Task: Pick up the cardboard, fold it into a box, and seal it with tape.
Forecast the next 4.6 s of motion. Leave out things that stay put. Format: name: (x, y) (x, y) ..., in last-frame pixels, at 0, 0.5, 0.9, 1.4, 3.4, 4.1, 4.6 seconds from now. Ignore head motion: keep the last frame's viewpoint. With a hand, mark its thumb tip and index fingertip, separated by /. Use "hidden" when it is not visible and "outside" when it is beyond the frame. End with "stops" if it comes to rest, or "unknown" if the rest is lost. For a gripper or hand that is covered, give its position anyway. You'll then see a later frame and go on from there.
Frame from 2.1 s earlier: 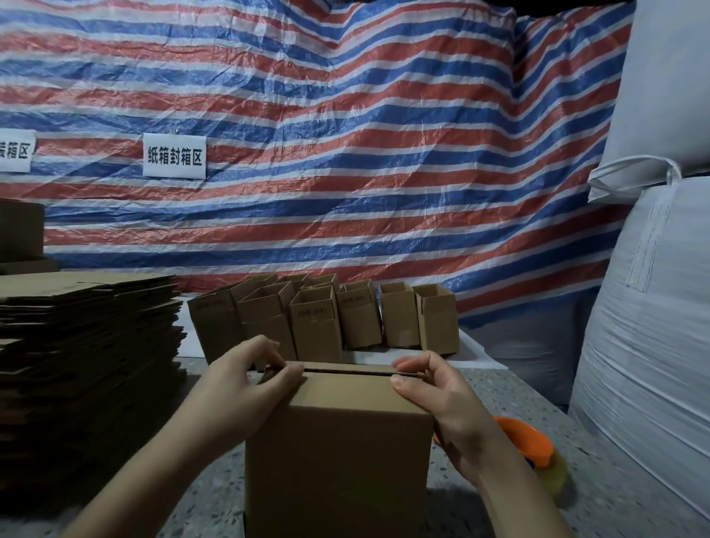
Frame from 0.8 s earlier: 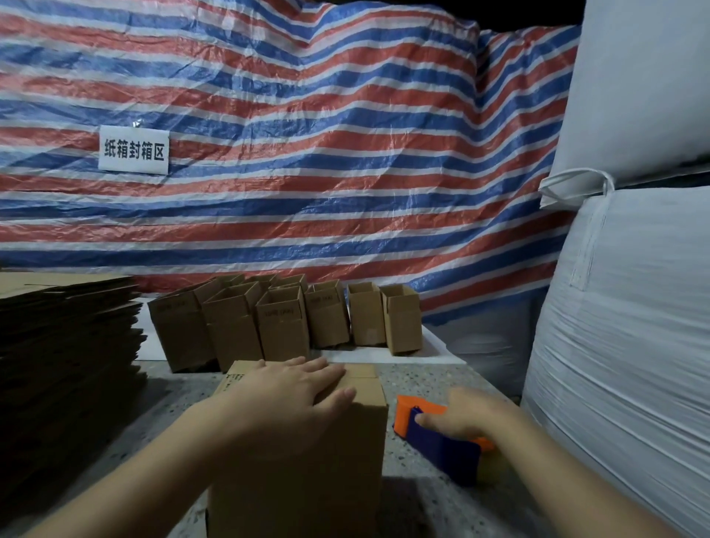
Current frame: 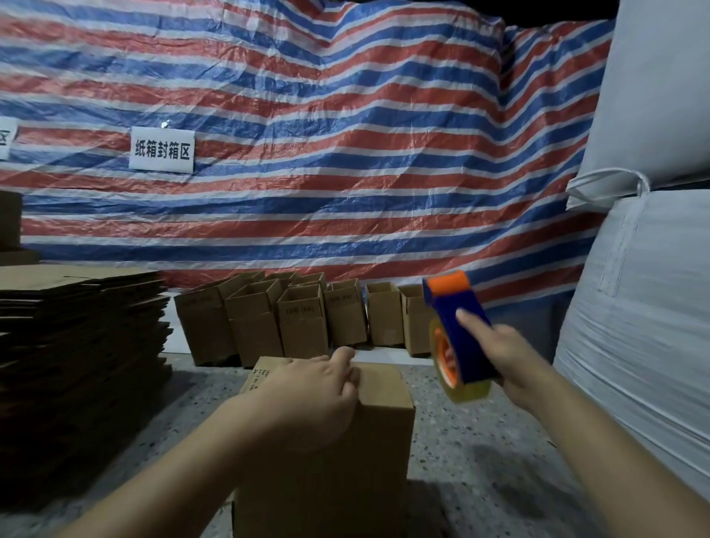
brown cardboard box: (327, 457) (326, 459) (330, 458) (324, 442) (328, 442) stops
blue and orange tape dispenser: (458, 336) (385, 302) (372, 305) (380, 321) (380, 321) (369, 329) (367, 333)
left hand: (362, 372)/(361, 348) (400, 369)/(344, 300) (400, 367)/(343, 309) (277, 289)/(311, 330) (235, 327)/(253, 335) (231, 357)/(234, 374) (258, 376)/(261, 401)
right hand: (451, 315)/(445, 339) (402, 264)/(376, 283) (379, 263)/(364, 290) (371, 275)/(367, 299) (356, 287)/(367, 295) (331, 305)/(355, 312) (325, 308)/(351, 316)

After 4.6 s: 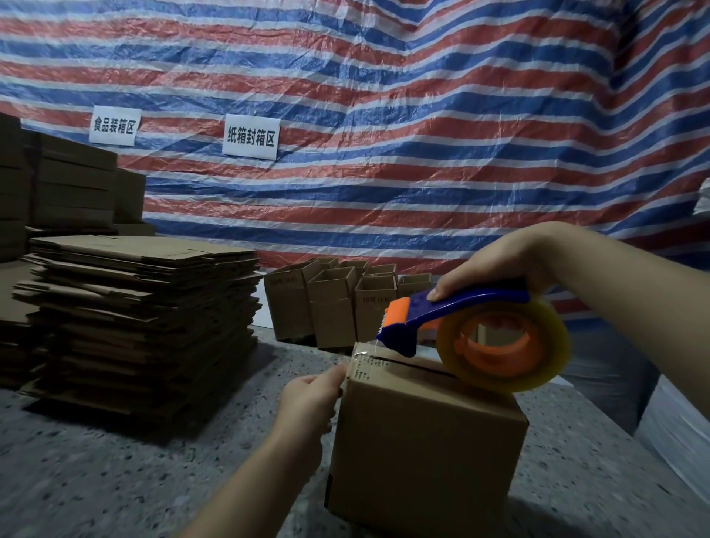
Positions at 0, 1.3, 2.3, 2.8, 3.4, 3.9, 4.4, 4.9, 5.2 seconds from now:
brown cardboard box: (424, 441) (426, 447) (432, 453) (434, 449) (430, 453) (435, 451) (429, 443) stops
blue and orange tape dispenser: (486, 333) (501, 328) (598, 346) (625, 351) (659, 377) outside (704, 414) outside outside
left hand: (348, 360)/(348, 384) (409, 368)/(400, 334) (468, 398)/(429, 334) (478, 418)/(429, 345) (517, 437)/(471, 344) (521, 435)/(467, 352) (551, 457)/(516, 363) (548, 452)/(526, 364) (546, 456)/(528, 386)
right hand: (430, 301)/(448, 312) (427, 301)/(444, 311) (482, 325)/(498, 333) (519, 320)/(528, 333) (533, 340)/(542, 357) (599, 358)/(599, 373) (582, 373)/(589, 392) (603, 389)/(626, 410) (574, 393)/(613, 390)

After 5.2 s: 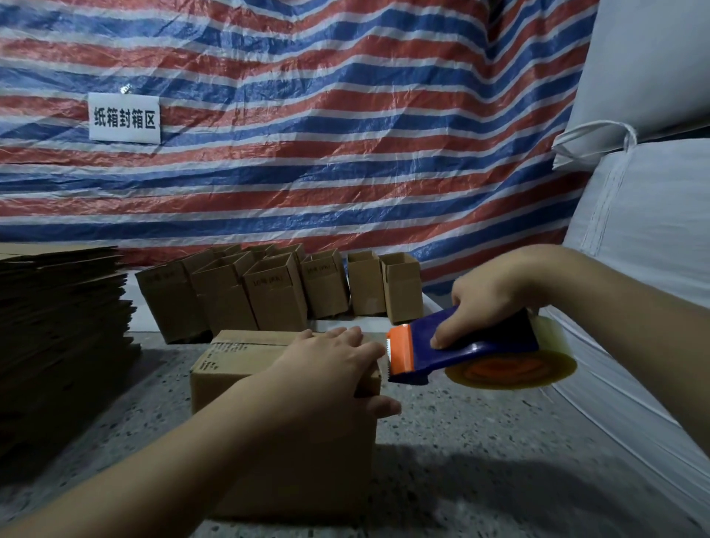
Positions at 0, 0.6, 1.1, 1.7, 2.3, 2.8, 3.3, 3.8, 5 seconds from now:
brown cardboard box: (286, 424) (284, 427) (285, 426) (287, 423) (286, 427) (286, 365) (286, 367) (298, 396) (324, 299)
blue and orange tape dispenser: (488, 349) (479, 385) (451, 410) (454, 415) stops
left hand: (399, 404)/(392, 343) (400, 402)/(388, 349) (400, 403)/(385, 353) (397, 413)/(376, 299) (285, 297)/(268, 270) (225, 294)/(236, 327) (228, 340)/(233, 330) (254, 397)/(244, 374) (343, 311)/(298, 303)
right hand: (426, 341)/(461, 332) (437, 380)/(470, 373) (412, 405)/(437, 411) (385, 314)/(382, 322) (388, 333)/(386, 355) (371, 301)/(337, 333) (342, 394)/(378, 322) (329, 420)/(356, 377) (329, 294)/(339, 304)

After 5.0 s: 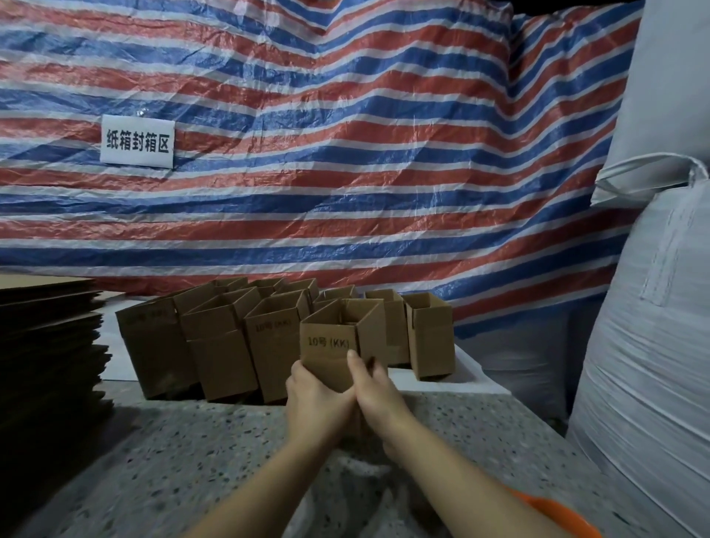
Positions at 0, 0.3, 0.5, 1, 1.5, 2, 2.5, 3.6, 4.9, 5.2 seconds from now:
brown cardboard box: (344, 355) (346, 365) (342, 361) (337, 356) (334, 354) (305, 364) stops
brown cardboard box: (31, 282) (31, 282) (31, 282) (31, 282) (31, 282) (31, 282) (31, 282) outside (229, 340) (275, 499)
left hand: (369, 373)/(310, 357) (361, 382)/(325, 363) (342, 376)/(321, 359) (321, 376)/(323, 362) (314, 373)/(317, 366) (270, 457)/(286, 474) outside outside (69, 112)/(106, 161) (168, 342)/(182, 370)
right hand: (350, 349)/(360, 358) (355, 364)/(370, 363) (356, 364)/(368, 359) (360, 356)/(362, 356) (359, 351)/(380, 341) (329, 394)/(316, 411) outside (71, 277)/(88, 279) (411, 180)/(420, 218) (418, 332)/(433, 345)

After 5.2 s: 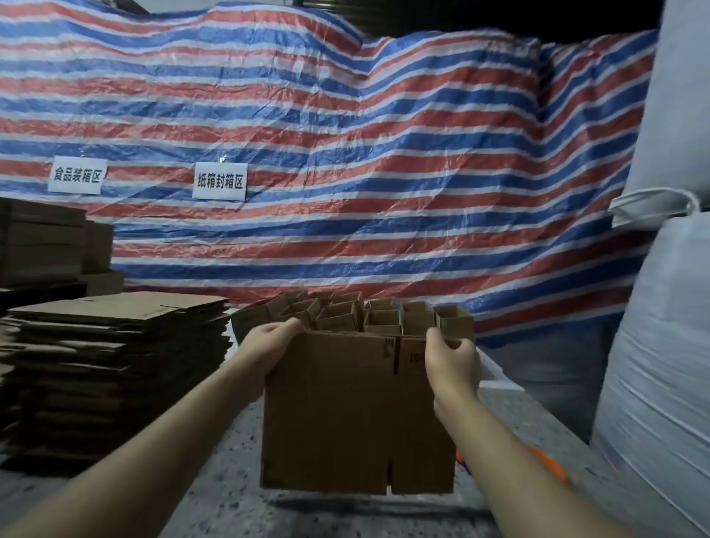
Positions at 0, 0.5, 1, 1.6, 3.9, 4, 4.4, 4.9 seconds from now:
brown cardboard box: (358, 410) (360, 430) (370, 445) (372, 446) (372, 446) (371, 445) (366, 448) (365, 453)
left hand: (305, 328)/(313, 343) (306, 349)/(319, 357) (317, 353)/(340, 362) (309, 348)/(340, 364) (304, 360)/(330, 379) (298, 353)/(334, 384) (326, 381)/(335, 375) (331, 391)/(316, 334)
right hand: (436, 329)/(446, 338) (430, 350)/(449, 364) (438, 356)/(409, 377) (450, 353)/(402, 369) unknown

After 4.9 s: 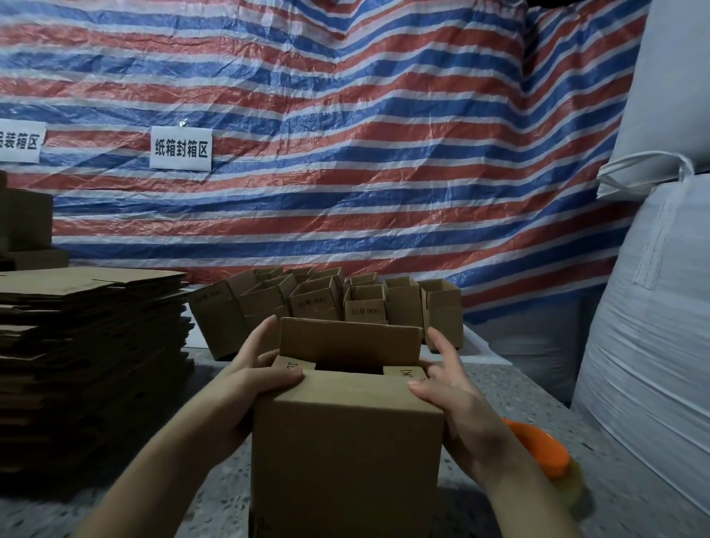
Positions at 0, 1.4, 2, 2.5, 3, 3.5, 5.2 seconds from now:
blue and orange tape dispenser: (537, 457) (537, 457) (508, 458) (499, 446) (483, 310) (412, 304) (418, 313)
brown cardboard box: (347, 438) (346, 464) (347, 463) (347, 463) (350, 461) (349, 466) (352, 447)
left hand: (303, 374)/(286, 306) (406, 407)/(390, 359) (403, 405)/(387, 358) (402, 407)/(389, 357) (411, 402)/(382, 335) (418, 384)/(366, 293) (322, 303)/(336, 310)
right hand: (403, 392)/(418, 323) (409, 372)/(401, 378) (469, 426)/(505, 439) (473, 439)/(495, 447) (493, 282)/(470, 311) (436, 256)/(402, 287) (381, 271)/(395, 292)

